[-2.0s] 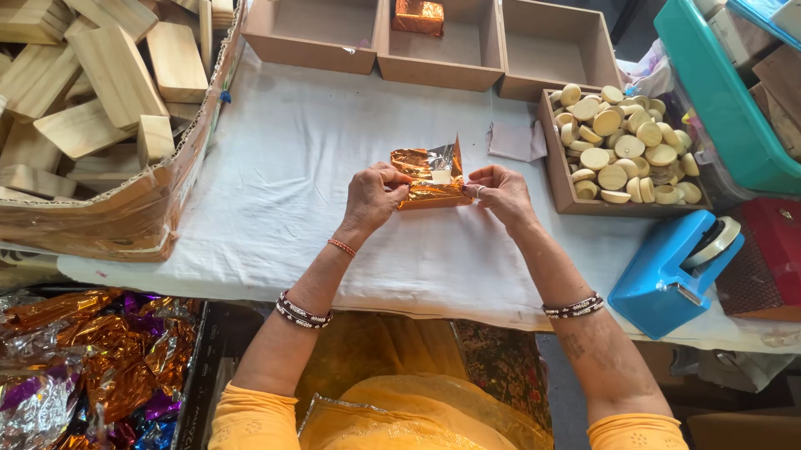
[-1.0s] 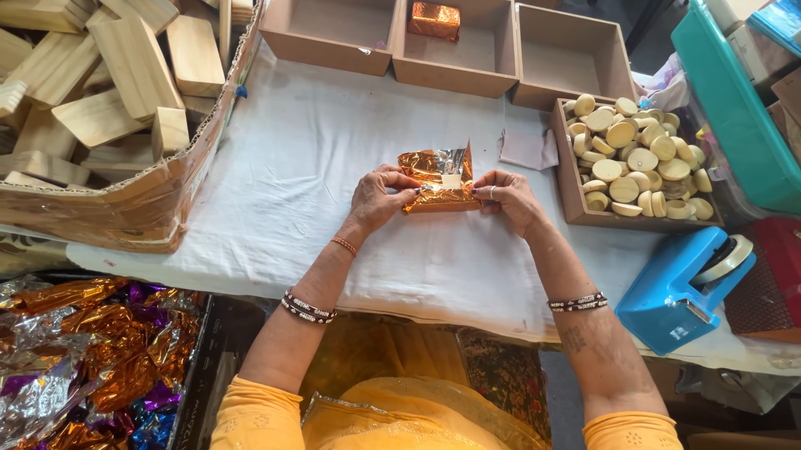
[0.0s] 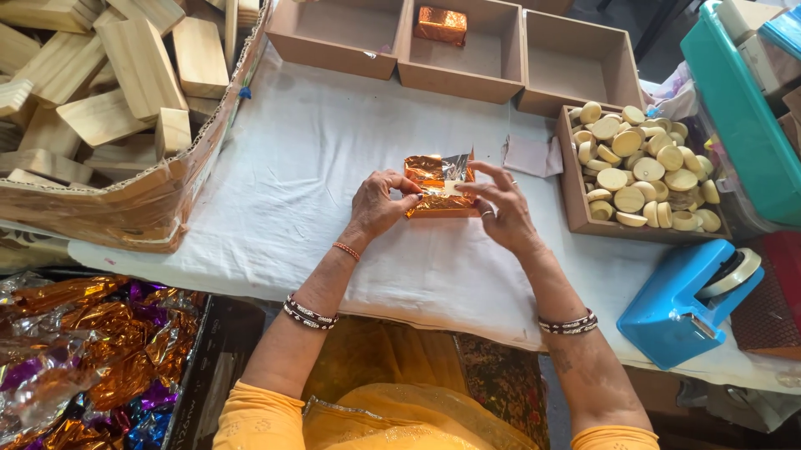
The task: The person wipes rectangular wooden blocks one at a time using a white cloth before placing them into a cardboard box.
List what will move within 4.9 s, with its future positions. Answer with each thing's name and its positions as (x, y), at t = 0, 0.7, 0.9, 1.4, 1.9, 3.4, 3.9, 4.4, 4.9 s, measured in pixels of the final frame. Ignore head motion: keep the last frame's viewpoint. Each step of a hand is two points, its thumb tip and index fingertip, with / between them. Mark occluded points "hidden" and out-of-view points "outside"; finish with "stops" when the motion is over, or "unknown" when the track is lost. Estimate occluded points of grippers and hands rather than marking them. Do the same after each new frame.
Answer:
left hand: (419, 198)/(417, 195) (419, 203)/(405, 201) (415, 193)/(409, 196) (427, 201)/(426, 195) (425, 199)/(427, 189) (425, 198)/(407, 161) stops
right hand: (479, 202)/(457, 188) (480, 215)/(435, 201) (481, 217)/(434, 201) (480, 216)/(434, 203) (481, 205)/(448, 182) (475, 153)/(485, 146) (411, 162)/(432, 167) (433, 145)/(437, 151) (422, 153)/(430, 157)

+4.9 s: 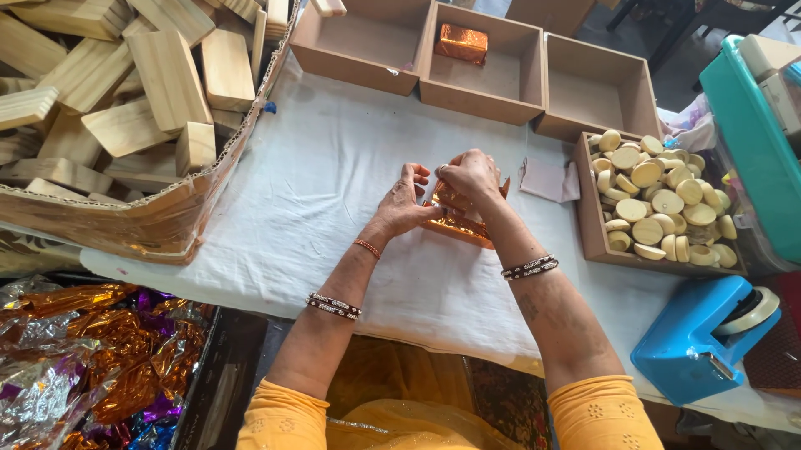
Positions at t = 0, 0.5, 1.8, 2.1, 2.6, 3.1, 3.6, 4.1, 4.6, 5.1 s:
left hand: (444, 215)/(426, 172) (441, 211)/(436, 199) (440, 209)/(453, 187) (442, 208)/(457, 183) (440, 207)/(445, 155) (441, 209)/(451, 200) (444, 211)/(447, 208) (444, 212)/(448, 207) (448, 210)/(445, 208) (442, 203)/(441, 203)
right hand: (439, 169)/(447, 172) (522, 185)/(515, 196) (499, 202)/(498, 199) (498, 202)/(499, 191) (500, 215)/(494, 204) (502, 221)/(492, 216) (505, 219)/(492, 217) (491, 224)/(486, 206) (512, 208)/(504, 199) (462, 235)/(453, 205)

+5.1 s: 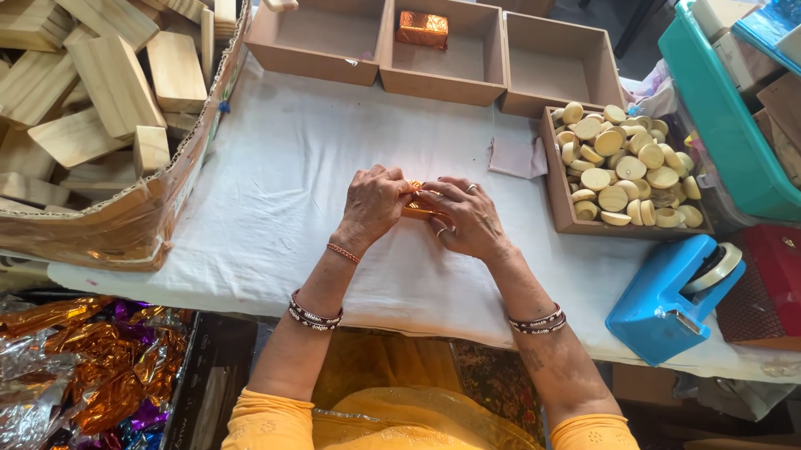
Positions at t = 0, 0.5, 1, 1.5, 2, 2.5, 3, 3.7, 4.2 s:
left hand: (411, 191)/(410, 192) (411, 195)/(414, 177) (417, 188)/(408, 187) (416, 185)/(409, 186) (396, 193)/(395, 173) (415, 195)/(422, 180) (417, 200)/(418, 198) (417, 195)/(416, 194) (418, 196)/(419, 192)
right hand: (433, 222)/(420, 193) (440, 222)/(416, 191) (432, 214)/(433, 189) (434, 210)/(420, 192) (436, 210)/(419, 191) (436, 212)/(422, 193) (472, 190)/(470, 175) (464, 192)/(457, 184) (464, 193)/(462, 184)

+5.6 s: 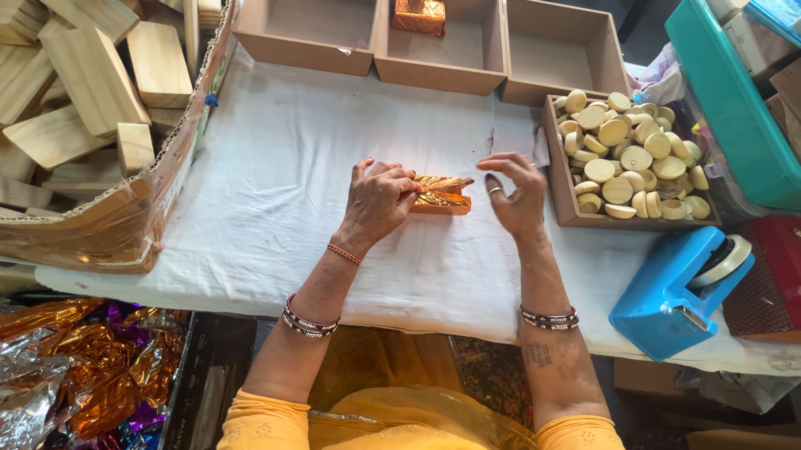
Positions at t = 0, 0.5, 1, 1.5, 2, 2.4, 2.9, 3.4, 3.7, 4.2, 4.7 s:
strip of clear tape: hidden hidden hidden hidden hidden hidden hidden hidden (723, 303) (719, 332) (689, 323)
right hand: (485, 180)/(477, 168) (470, 192)/(462, 181) (495, 166)/(490, 159) (452, 197)/(450, 183) (482, 175)/(480, 165) (542, 245)/(540, 240) (713, 301)/(703, 304) (719, 294)/(717, 296) (721, 306)/(727, 296) (708, 328)/(728, 324) (689, 329)/(686, 329)

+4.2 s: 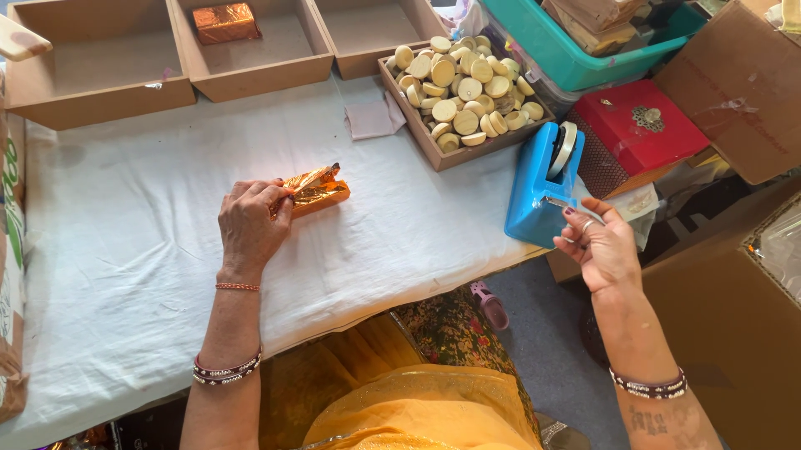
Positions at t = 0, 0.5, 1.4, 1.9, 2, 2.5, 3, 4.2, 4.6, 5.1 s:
wooden block in orange foil: (310, 193) (309, 191) (316, 192) (310, 194) (312, 194) (321, 191) (317, 192) (301, 173) (304, 181) (314, 178)
strip of clear tape: (581, 211) (559, 214) (425, 236) (307, 189) (306, 193) (315, 194) hidden hidden hidden hidden
left hand: (290, 200)/(288, 193) (289, 199)/(287, 194) (299, 197)/(299, 196) (301, 199)/(296, 194) (300, 200)/(297, 194) (300, 199)/(302, 191) (300, 198)/(301, 192) (311, 201)/(280, 163) (304, 205)/(277, 162) (337, 187)/(320, 153)
right hand: (572, 212)/(585, 202) (561, 219)/(560, 220) (429, 229)/(424, 231) (310, 182)/(315, 193) (312, 186)/(322, 194) (313, 190)/(330, 201) (348, 193)/(360, 209) (326, 185)/(324, 121) (326, 197)/(319, 141) (339, 177)/(331, 159)

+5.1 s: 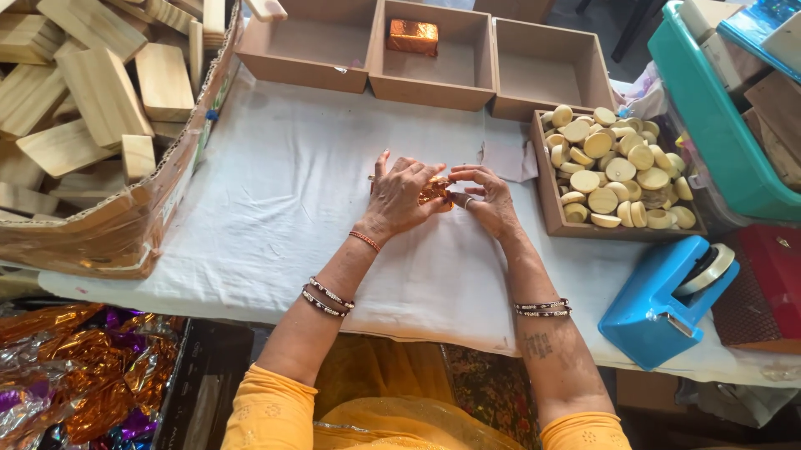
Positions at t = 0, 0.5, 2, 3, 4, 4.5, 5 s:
left hand: (445, 204)/(444, 169) (448, 198)/(449, 173) (443, 192)/(447, 173) (445, 192)/(440, 191) (433, 192)/(430, 190) stops
right hand: (450, 197)/(450, 178) (458, 188)/(462, 171) (453, 198)/(455, 192) (449, 194)/(453, 173) (450, 193)/(445, 174) (464, 183)/(457, 175) (452, 191)/(449, 182)

